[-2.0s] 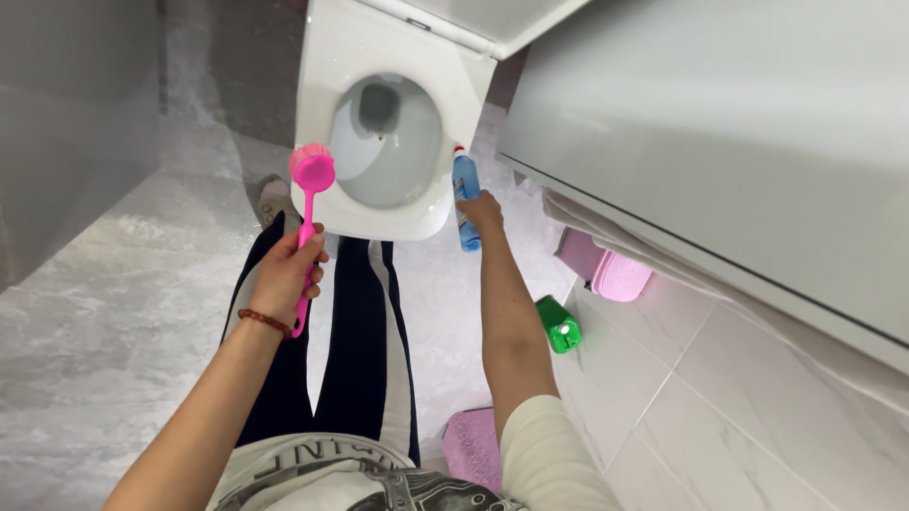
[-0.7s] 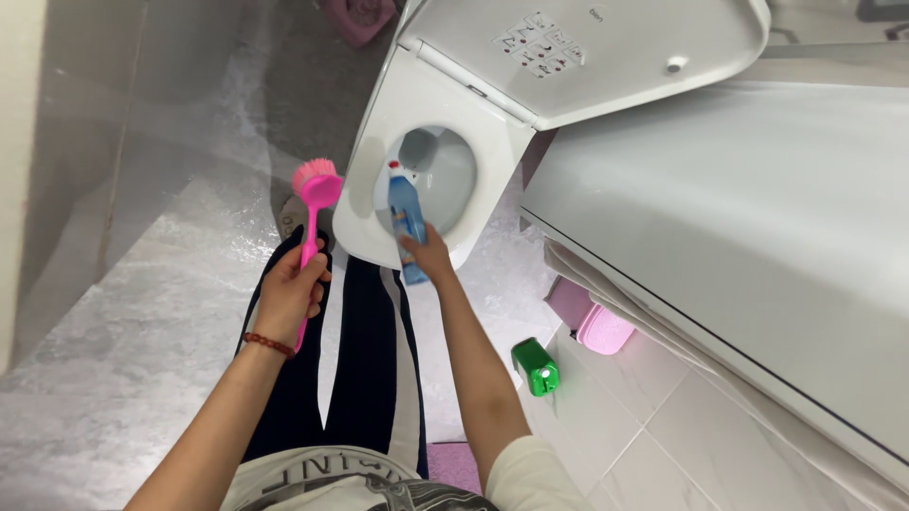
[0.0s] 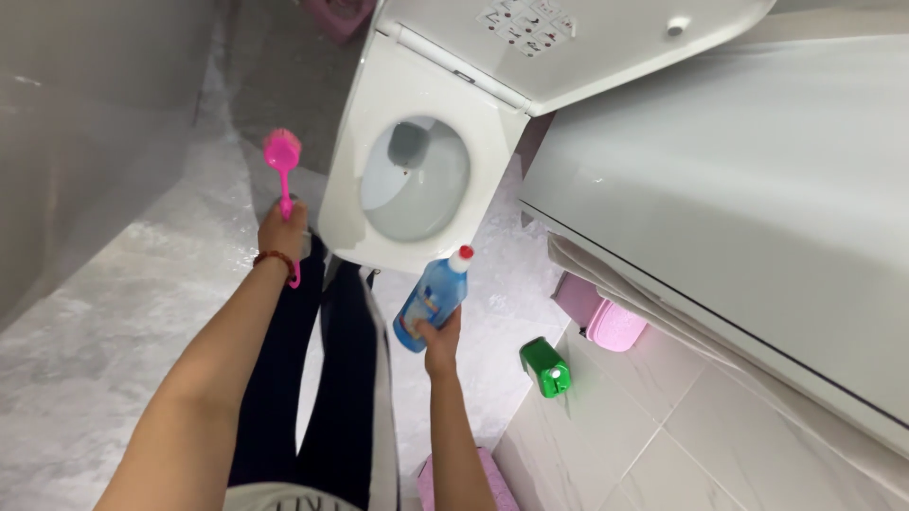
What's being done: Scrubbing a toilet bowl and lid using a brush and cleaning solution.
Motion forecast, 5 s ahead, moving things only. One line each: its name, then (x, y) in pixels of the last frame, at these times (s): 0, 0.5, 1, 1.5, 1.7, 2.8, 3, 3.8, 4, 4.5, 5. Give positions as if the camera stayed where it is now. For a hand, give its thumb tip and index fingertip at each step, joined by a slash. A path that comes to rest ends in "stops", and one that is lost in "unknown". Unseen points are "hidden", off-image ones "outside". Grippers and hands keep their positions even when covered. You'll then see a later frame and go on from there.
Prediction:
pink scrub brush: (286, 196) (326, 204) (323, 209) (397, 31) outside (317, 276) (315, 278) (318, 294) (318, 296) (324, 301) (341, 311)
blue cleaner bottle with red cap: (432, 301) (448, 310) (454, 325) (494, 337) (499, 338) (452, 226) (431, 224) (422, 187) (424, 201) (442, 257) (483, 269)
white toilet seat: (418, 168) (429, 155) (442, 161) (564, 105) (640, 45) (534, 133) stops
left hand: (303, 200)/(299, 213) (342, 206)/(338, 219) (335, 215)/(343, 212) (410, 23)/(427, 30) outside (330, 294)/(333, 301) (327, 295)/(332, 301) (323, 308)/(334, 316) (323, 311)/(333, 319) (329, 314)/(338, 321) (348, 324)/(354, 330)
right hand: (420, 323)/(443, 286) (439, 330)/(451, 297) (441, 346)/(458, 312) (482, 354)/(495, 316) (486, 352)/(498, 317) (439, 234)/(457, 227) (422, 243)/(445, 233) (416, 215)/(436, 206) (418, 227)/(438, 219) (441, 271)/(461, 267) (480, 286)/(493, 276)

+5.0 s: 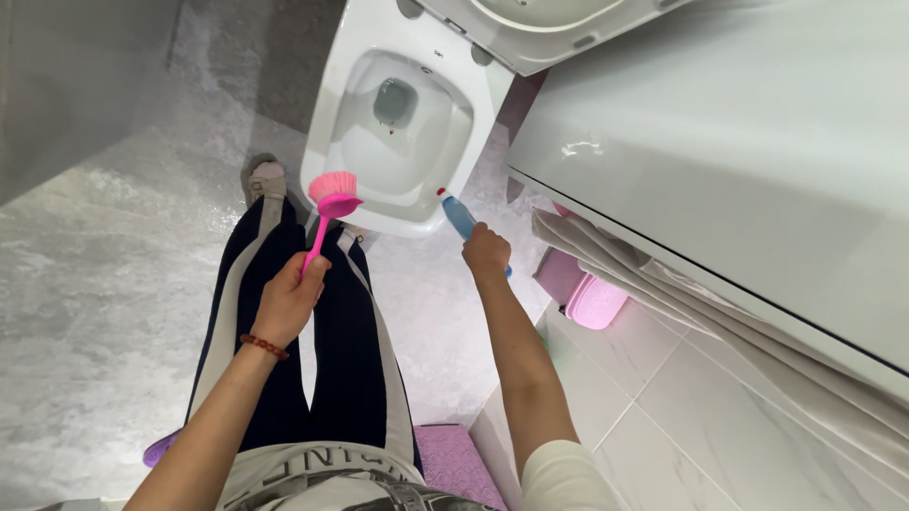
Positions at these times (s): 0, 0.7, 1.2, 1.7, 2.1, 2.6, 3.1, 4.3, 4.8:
pink scrub brush: (317, 247) (327, 256) (328, 262) (295, 272) (286, 273) (274, 272) (263, 268) (176, 295) outside
blue cleaner bottle with red cap: (469, 229) (472, 206) (474, 168) (439, 137) (457, 162) (432, 245) (368, 199) (394, 263) (314, 384)
left hand: (323, 260)/(330, 269) (333, 265)/(341, 274) (335, 272)/(336, 282) (302, 284)/(304, 289) (293, 288)/(296, 294) (281, 281)/(282, 289) (270, 280)/(272, 289) (174, 323)/(189, 326) outside
right hand: (465, 245)/(478, 236) (471, 220)/(486, 212) (473, 188)/(489, 184) (440, 163)/(460, 160) (459, 186)/(479, 182) (436, 252)/(449, 245) (379, 219)/(397, 215) (397, 245)/(406, 236) (353, 279)/(401, 248)

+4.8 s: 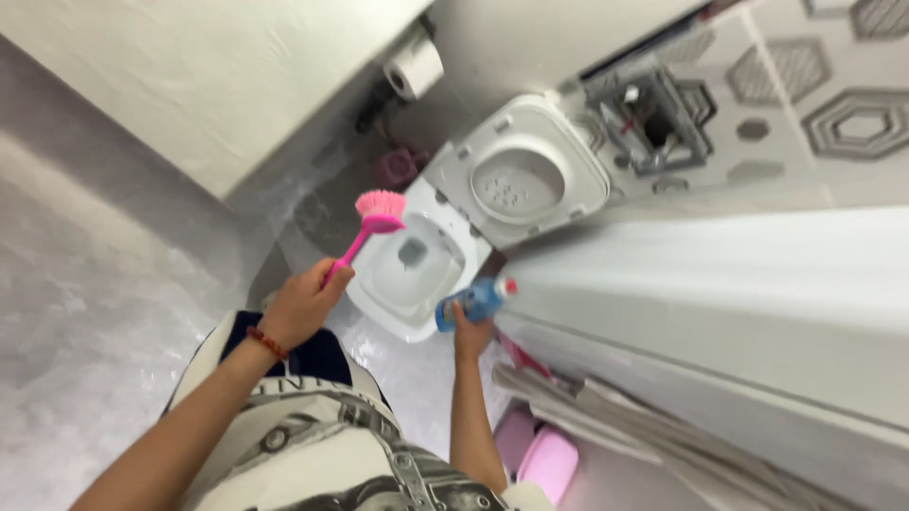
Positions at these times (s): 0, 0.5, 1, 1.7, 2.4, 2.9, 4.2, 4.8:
pink scrub brush: (351, 253) (249, 113) outside (424, 139) (509, 266) (382, 155) outside outside
blue cleaner bottle with red cap: (473, 304) (422, 75) outside outside stops
left hand: (347, 268)/(341, 276) (231, 129)/(254, 152) (174, 10)/(206, 40) (404, 148)/(401, 118) (460, 271)/(457, 246) (295, 170)/(301, 164) outside outside
right hand: (455, 299)/(474, 292) (412, 102)/(438, 91) outside (438, 165)/(410, 148) (513, 269)/(501, 257) (388, 171)/(375, 154) outside outside

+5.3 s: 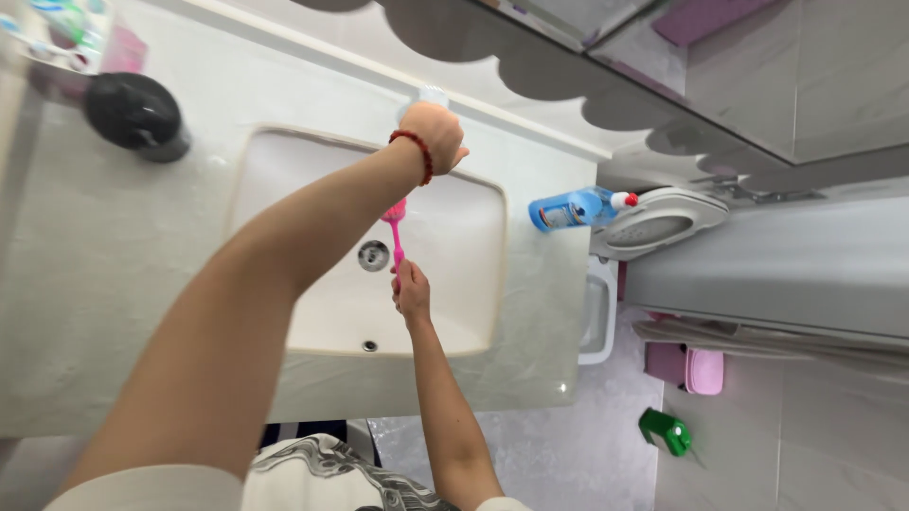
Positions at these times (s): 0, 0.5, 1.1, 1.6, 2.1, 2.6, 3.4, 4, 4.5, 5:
pink scrub brush: (398, 248) (408, 229) (435, 279) (494, 322) (672, 334) (688, 310) (682, 320) (573, 309) (555, 264) (543, 255)
white toilet seat: (653, 229) (653, 229) (653, 229) (653, 229) (653, 229) (653, 229) (603, 239) (561, 298) stops
left hand: (458, 152)/(431, 150) (437, 142)/(441, 142) (405, 165)/(390, 174) (413, 250)/(439, 259) (613, 268)/(624, 268) (638, 246)/(641, 248) (588, 246)/(609, 230) (549, 333)/(528, 321) (528, 351)/(510, 338) (527, 353)/(509, 340)
right hand: (404, 258)/(392, 272) (415, 233)/(402, 245) (448, 294)/(441, 299) (507, 340)/(484, 350) (678, 346)/(657, 343) (695, 324)/(681, 317) (694, 333)/(681, 326) (583, 318)/(578, 307) (561, 275)/(554, 264) (549, 267)/(542, 254)

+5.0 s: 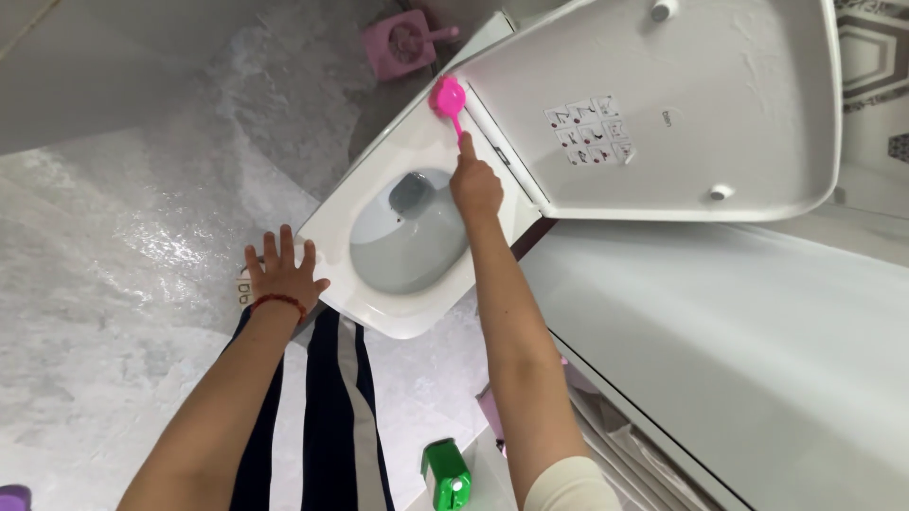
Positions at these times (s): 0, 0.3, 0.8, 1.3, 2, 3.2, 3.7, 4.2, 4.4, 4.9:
pink scrub brush: (460, 135) (463, 140) (486, 176) (442, 150) (418, 183) (449, 305) (436, 296) (473, 185) (478, 241) (475, 297)
left hand: (325, 280)/(310, 240) (321, 281)/(309, 239) (316, 284)/(310, 238) (322, 285)/(315, 240) (326, 271)/(305, 241) (354, 294)/(345, 267) (354, 308)/(345, 282) (377, 325)/(366, 303) (396, 343)/(385, 321) (381, 373)/(372, 348)
right hand: (457, 162)/(461, 134) (462, 170)/(462, 135) (482, 204)/(493, 175) (452, 179)/(450, 151) (446, 202)/(453, 171) (452, 326)/(456, 303) (437, 316)/(440, 292) (478, 212)/(480, 190) (480, 264)/(483, 238) (477, 318)/(480, 295)

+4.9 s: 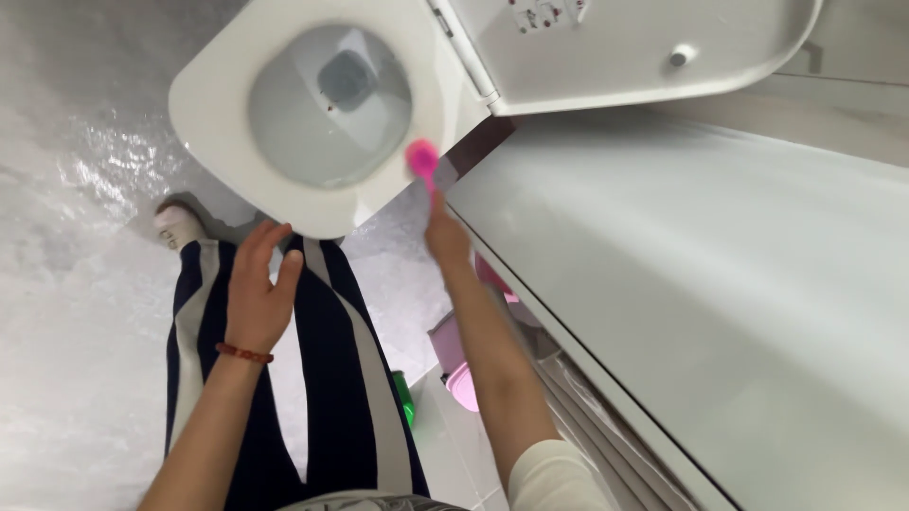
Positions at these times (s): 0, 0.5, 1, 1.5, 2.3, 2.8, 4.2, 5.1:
pink scrub brush: (432, 190) (365, 214) (358, 242) (215, 172) (250, 152) (296, 117) (343, 260) (458, 197)
left hand: (298, 254)/(287, 227) (198, 313)/(186, 281) (142, 334)/(129, 299) (115, 353)/(104, 315) (126, 328)/(111, 294) (183, 305)/(171, 276) (211, 293)/(206, 270) (194, 321)/(192, 295)
right hand: (435, 214)/(438, 189) (373, 233)/(372, 208) (356, 262)/(363, 246) (221, 199)/(227, 176) (256, 177)/(260, 148) (287, 121)/(298, 105) (349, 279)/(350, 258) (469, 215)/(463, 185)

